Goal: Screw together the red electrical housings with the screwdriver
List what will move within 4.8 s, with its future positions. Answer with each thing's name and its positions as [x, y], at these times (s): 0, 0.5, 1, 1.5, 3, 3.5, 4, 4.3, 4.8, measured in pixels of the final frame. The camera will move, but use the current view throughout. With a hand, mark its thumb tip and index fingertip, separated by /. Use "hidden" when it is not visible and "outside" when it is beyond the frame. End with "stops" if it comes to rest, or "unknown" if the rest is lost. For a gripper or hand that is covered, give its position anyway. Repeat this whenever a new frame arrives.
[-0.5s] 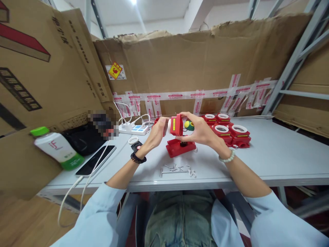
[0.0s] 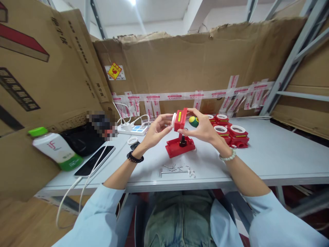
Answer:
green and yellow screwdriver: [194, 122] [193, 124] [190, 126] [190, 126] [202, 137] [200, 134] [199, 133] [196, 130] [187, 141]
red housing cover: [180, 119] [180, 121] [177, 123] [177, 122] [177, 136] [173, 132] [172, 130] [172, 130] [164, 128]
red housing base: [180, 147] [180, 147] [180, 147] [180, 147] [177, 145] [175, 140] [174, 139] [173, 138] [167, 136]
white plastic ring: [174, 120] [172, 122] [165, 122] [131, 140] stops
left hand: [174, 128]/[174, 115] [169, 123]/[173, 115] [163, 116]/[162, 126] [137, 139]/[133, 141] [172, 146]/[175, 132] [169, 143]/[172, 128] [169, 141]/[171, 127] [168, 141]/[171, 126] [162, 138]/[163, 125]
right hand: [180, 132]/[183, 112] [177, 133]/[180, 114] [177, 135]/[180, 114] [177, 135]/[179, 114] [192, 141]/[193, 143] [190, 136]/[190, 139] [189, 136]/[189, 138] [189, 134]/[189, 135] [188, 149]/[187, 147]

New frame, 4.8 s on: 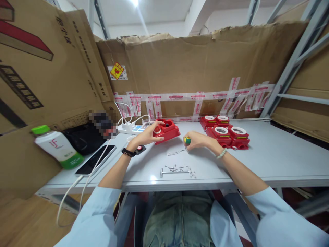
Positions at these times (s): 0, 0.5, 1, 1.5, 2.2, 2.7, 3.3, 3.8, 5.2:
green and yellow screwdriver: [188, 141] [199, 147] [213, 154] [212, 153] [210, 134] [195, 128] [199, 134] [194, 132] [218, 157]
red housing cover: [166, 128] [175, 126] [174, 124] [170, 125] stops
red housing base: [168, 136] [177, 132] [174, 130] [173, 131] [170, 131] stops
red housing with white ring: [220, 136] [220, 136] [220, 136] [220, 136] [202, 140] [174, 141] [173, 133] [173, 133] [172, 140]
bent metal wire key: [177, 152] [188, 154] [201, 159] [200, 165] [199, 164] [199, 164] [199, 164] [199, 164] hidden
bent metal wire key: hidden hidden hidden hidden hidden hidden [175, 148] [174, 149] [201, 164]
left hand: [163, 138]/[165, 125] [177, 133]/[174, 122] [178, 130]/[171, 124] [180, 127]/[171, 120] [175, 144]/[175, 130] [175, 150]/[177, 130] [172, 142]/[174, 124] [171, 142]/[174, 124] [173, 149]/[175, 131]
right hand: [189, 149]/[187, 147] [201, 154]/[203, 152] [216, 162]/[217, 157] [212, 157]/[213, 156] [204, 140]/[202, 130] [185, 135]/[185, 133] [188, 137]/[188, 140] [187, 138]/[189, 139] [220, 166]/[218, 165]

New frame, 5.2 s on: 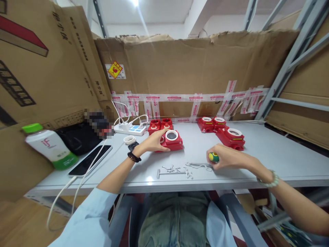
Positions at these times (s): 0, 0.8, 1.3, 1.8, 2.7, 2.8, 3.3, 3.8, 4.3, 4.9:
green and yellow screwdriver: [214, 158] [195, 128] [191, 128] [187, 126] [186, 125] [186, 125] [186, 124] [188, 124] [197, 117] [197, 118]
red housing with white ring: [170, 141] [173, 146] [173, 146] stops
left hand: [170, 150]/[173, 132] [179, 152]/[179, 136] [179, 152]/[179, 137] [178, 152]/[179, 136] [191, 139]/[189, 139] [191, 140]/[186, 139] [191, 139]/[187, 138] [186, 146]/[183, 145] [189, 144]/[184, 143] [190, 142]/[184, 142]
right hand: [217, 166]/[214, 165] [191, 107]/[196, 116] [188, 110]/[192, 114] [180, 121]/[181, 115] [178, 117]/[180, 114] [178, 117]/[180, 113] [179, 118]/[182, 112] [182, 117]/[184, 113] [191, 107]/[195, 103] [191, 109]/[195, 105]

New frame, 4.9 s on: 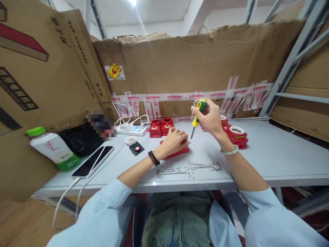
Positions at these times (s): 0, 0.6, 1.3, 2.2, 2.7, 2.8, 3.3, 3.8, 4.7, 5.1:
green and yellow screwdriver: [196, 117] [197, 118] [189, 121] [188, 121] [187, 122] [187, 122] [187, 122] stops
left hand: [191, 142]/[185, 141] [181, 167]/[183, 170] [181, 155]/[183, 138] stops
right hand: [190, 107]/[195, 104] [192, 108]/[195, 105] [185, 112]/[188, 109] [183, 113]/[188, 111] [183, 113]/[188, 111] [183, 113]/[188, 111] [182, 113]/[186, 111] [182, 119]/[180, 111] [180, 115]/[183, 111] [178, 115]/[182, 112]

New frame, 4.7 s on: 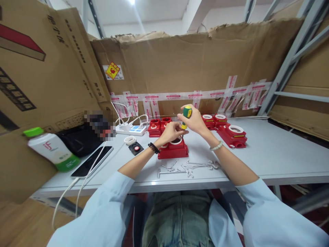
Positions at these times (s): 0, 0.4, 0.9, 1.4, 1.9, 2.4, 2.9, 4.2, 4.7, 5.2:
green and yellow screwdriver: [185, 121] [184, 120] [182, 119] [184, 119] [189, 115] [198, 111] [196, 113] [177, 127] [174, 128] [172, 130]
red housing with white ring: [173, 148] [173, 148] [173, 148] [173, 148] [173, 148] [173, 148] [173, 148] [185, 146] stops
left hand: [188, 132]/[183, 133] [186, 132]/[181, 131] [187, 131]/[185, 130] [187, 130]/[182, 131] [185, 135]/[183, 137] [181, 166]/[179, 164] [178, 163]/[177, 167] [183, 153]/[177, 144] stops
right hand: [179, 115]/[181, 111] [177, 115]/[181, 112] [176, 114]/[181, 112] [177, 114]/[184, 114] [183, 107]/[189, 108] [196, 98]/[199, 100] [191, 103]/[197, 104] [173, 121]/[176, 117] [164, 121]/[171, 116] [163, 126]/[166, 121]

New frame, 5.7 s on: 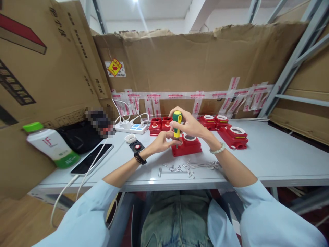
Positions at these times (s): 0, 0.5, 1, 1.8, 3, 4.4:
green and yellow screwdriver: [177, 128] [179, 126] [178, 127] [180, 127] [179, 127] [184, 117]
left hand: [182, 143]/[181, 145] [183, 143]/[178, 142] [184, 144]/[179, 141] [185, 144]/[180, 141] [184, 149]/[183, 143] [175, 151]/[173, 137]
right hand: [171, 123]/[171, 118] [171, 122]/[174, 115] [171, 123]/[174, 119] [172, 122]/[175, 119] [173, 122]/[176, 119] [179, 109]/[185, 106]

